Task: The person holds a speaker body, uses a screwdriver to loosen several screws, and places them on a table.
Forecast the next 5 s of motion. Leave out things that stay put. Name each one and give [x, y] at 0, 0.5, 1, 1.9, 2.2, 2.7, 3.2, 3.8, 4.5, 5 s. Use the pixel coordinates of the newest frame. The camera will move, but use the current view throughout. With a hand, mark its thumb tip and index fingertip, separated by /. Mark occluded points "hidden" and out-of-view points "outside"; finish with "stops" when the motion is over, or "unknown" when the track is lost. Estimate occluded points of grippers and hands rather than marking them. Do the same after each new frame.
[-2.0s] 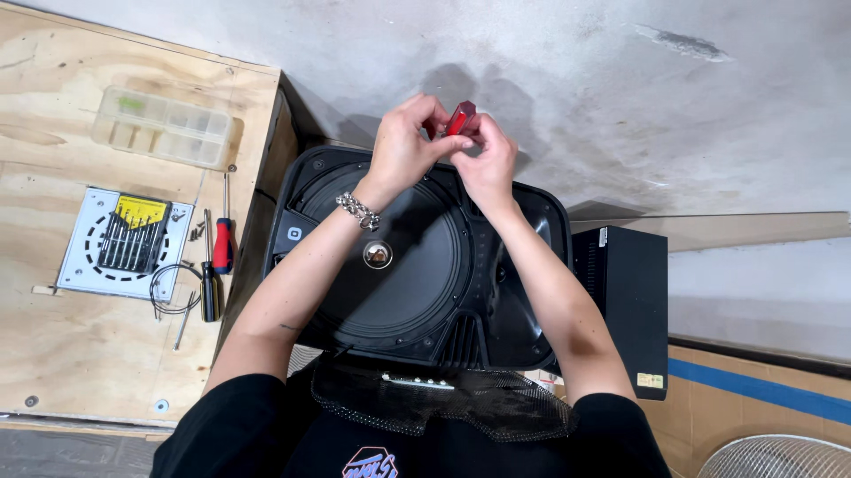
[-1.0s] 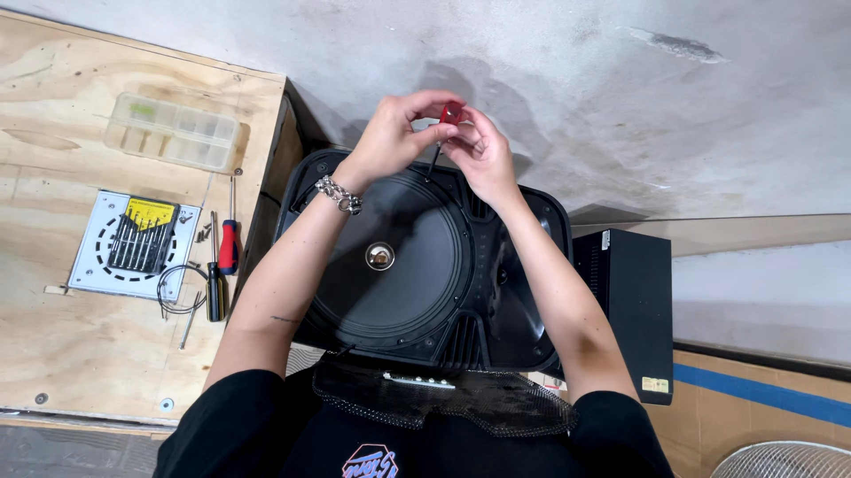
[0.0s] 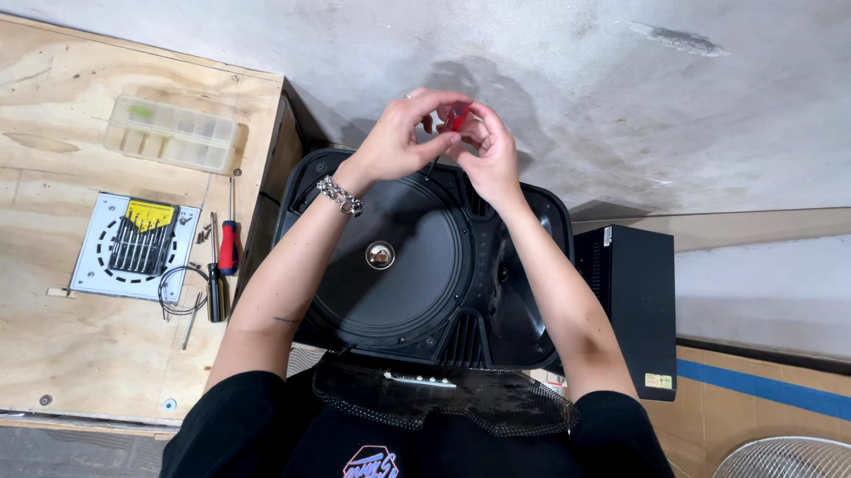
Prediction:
screwdriver with translucent red handle: [449, 134] [453, 137] [456, 140] [485, 138] [495, 140] [552, 203] [524, 229] [520, 235] [522, 237] [526, 239]
small dark screw: hidden hidden [429, 178] [433, 178] [433, 178] [318, 194] hidden hidden hidden hidden
left hand: [456, 137]/[470, 102] [440, 151]/[446, 103] [429, 189]/[433, 159] [432, 188]/[431, 171] [428, 181]/[429, 173] [315, 198]/[311, 189] [233, 260]/[222, 258] [192, 256]/[193, 249] [206, 245]/[202, 239] [244, 171]/[247, 163]
right hand: [442, 143]/[459, 103] [442, 142]/[454, 119] [452, 143]/[463, 115] [486, 138]/[504, 115] [498, 139]/[514, 119] [573, 200]/[586, 193] [545, 225]/[542, 219] [541, 231]/[537, 223] [545, 231]/[540, 225] [549, 234]/[544, 227]

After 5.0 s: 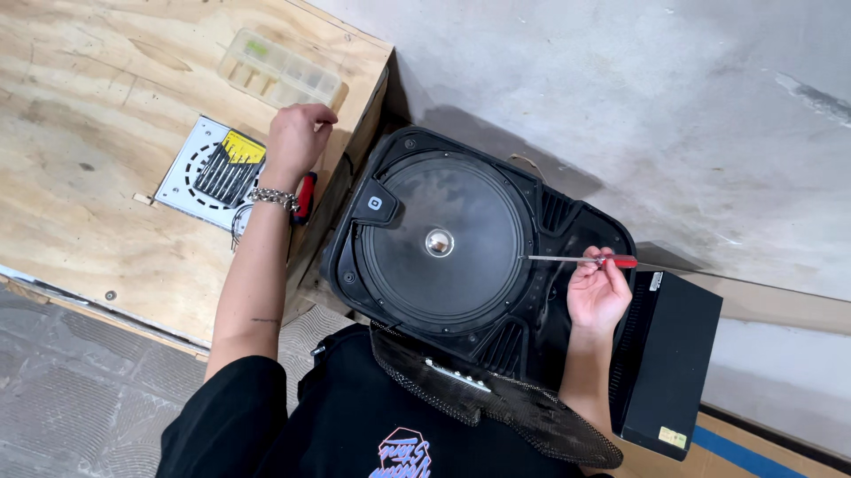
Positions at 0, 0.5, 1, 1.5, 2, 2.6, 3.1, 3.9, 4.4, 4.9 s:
screwdriver with translucent red handle: [585, 259] [585, 261] [584, 261] [589, 260] [613, 278] [588, 300] [590, 245] [593, 241] stops
left hand: [329, 125]/[334, 119] [333, 101]/[344, 96] [337, 112]/[340, 102] [337, 114]/[347, 87] [500, 269]/[510, 259] [495, 275]/[501, 271] [508, 297]/[521, 231] [507, 294]/[512, 225] unknown
right hand: [612, 259]/[607, 251] [607, 261]/[608, 253] [611, 262]/[607, 253] [617, 261]/[614, 253] [664, 284]/[647, 272] [592, 300]/[590, 293] [588, 240]/[593, 234] [599, 240]/[602, 232] [600, 236]/[602, 228] [598, 232]/[600, 226]

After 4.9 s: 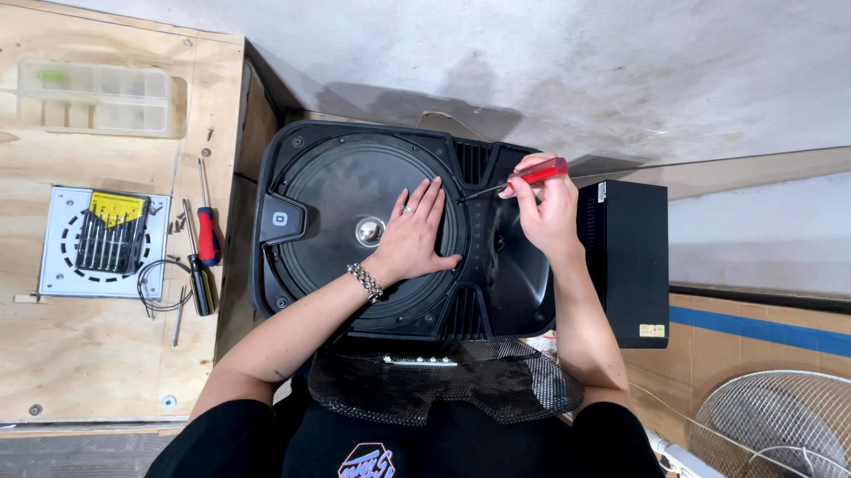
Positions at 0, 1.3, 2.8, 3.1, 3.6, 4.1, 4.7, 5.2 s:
screwdriver with translucent red handle: [513, 183] [503, 166] [504, 199] [491, 158] [487, 162] [487, 151] [495, 155] [495, 161]
left hand: [458, 262]/[442, 192] [513, 169]/[533, 162] [529, 218]/[531, 186] [510, 164]/[499, 138] [490, 164]/[512, 161] [500, 158]/[498, 132] [512, 164]/[521, 134] [503, 156]/[526, 144]
right hand: [519, 179]/[519, 172] [488, 177]/[496, 163] [496, 203]/[493, 186] [475, 166]/[480, 166] [478, 171]/[473, 171] [473, 172]/[481, 150] [486, 170]/[484, 164] [482, 175]/[482, 166]

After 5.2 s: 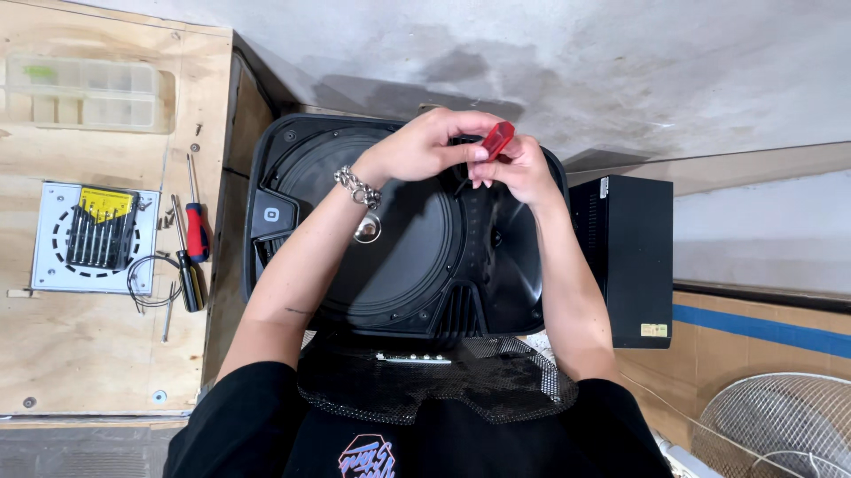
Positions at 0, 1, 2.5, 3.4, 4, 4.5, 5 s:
screwdriver with translucent red handle: [484, 155] [481, 149] [482, 138] [477, 146] [486, 146] [485, 161] [485, 176]
left hand: [490, 151]/[513, 138] [495, 157]/[496, 124] [496, 145]/[491, 114] [511, 154]/[509, 126] [502, 153]/[502, 122] [491, 172]/[510, 158] [486, 180]/[509, 161]
right hand: [474, 170]/[473, 160] [471, 163]/[478, 149] [477, 145]/[475, 149] [475, 148]/[469, 164] [478, 147]/[475, 160] [470, 174]/[474, 178] [473, 186]/[474, 185]

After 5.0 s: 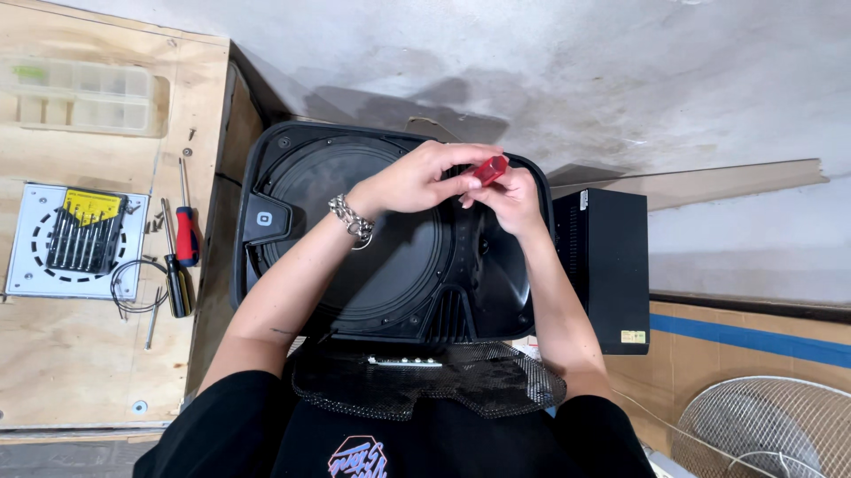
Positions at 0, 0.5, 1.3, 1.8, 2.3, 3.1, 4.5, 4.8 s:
screwdriver with translucent red handle: [477, 179] [477, 158] [478, 153] [472, 152] [477, 155] [475, 153] [476, 153] [481, 162]
left hand: [479, 183]/[501, 164] [493, 165]/[488, 135] [496, 164]/[486, 134] [489, 160]/[480, 128] [486, 159]/[493, 133] [493, 160]/[488, 130] [483, 164]/[497, 132] [491, 172]/[498, 143]
right hand: [465, 190]/[465, 189] [467, 164]/[471, 157] [465, 161]/[467, 164] [460, 166]/[461, 170] [463, 169]/[461, 175] [463, 162]/[468, 167] [469, 162]/[465, 161] [475, 175]/[469, 175]

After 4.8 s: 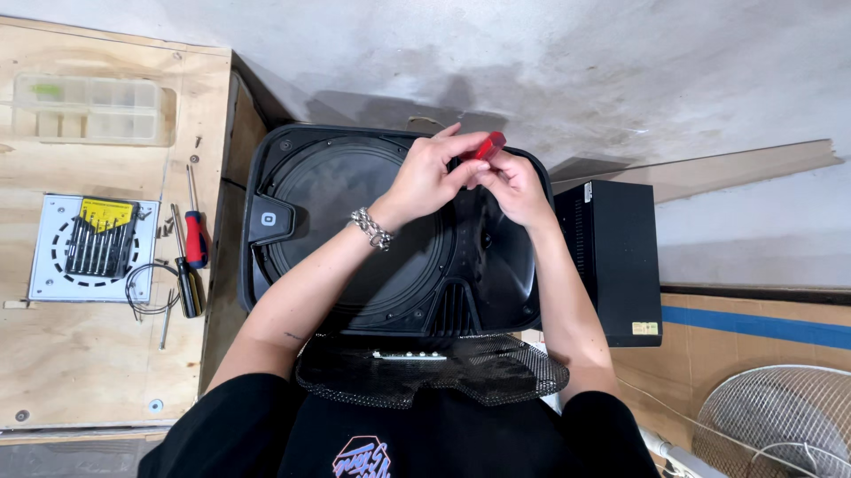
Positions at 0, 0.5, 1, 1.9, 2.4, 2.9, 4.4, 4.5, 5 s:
right hand: [473, 171]/[467, 171] [465, 182]/[468, 181] [455, 172]/[462, 174] [475, 171]/[468, 169] [466, 178]/[461, 182] [459, 173]/[465, 183] [456, 164]/[478, 131] [462, 165]/[478, 137] [467, 158]/[490, 129]

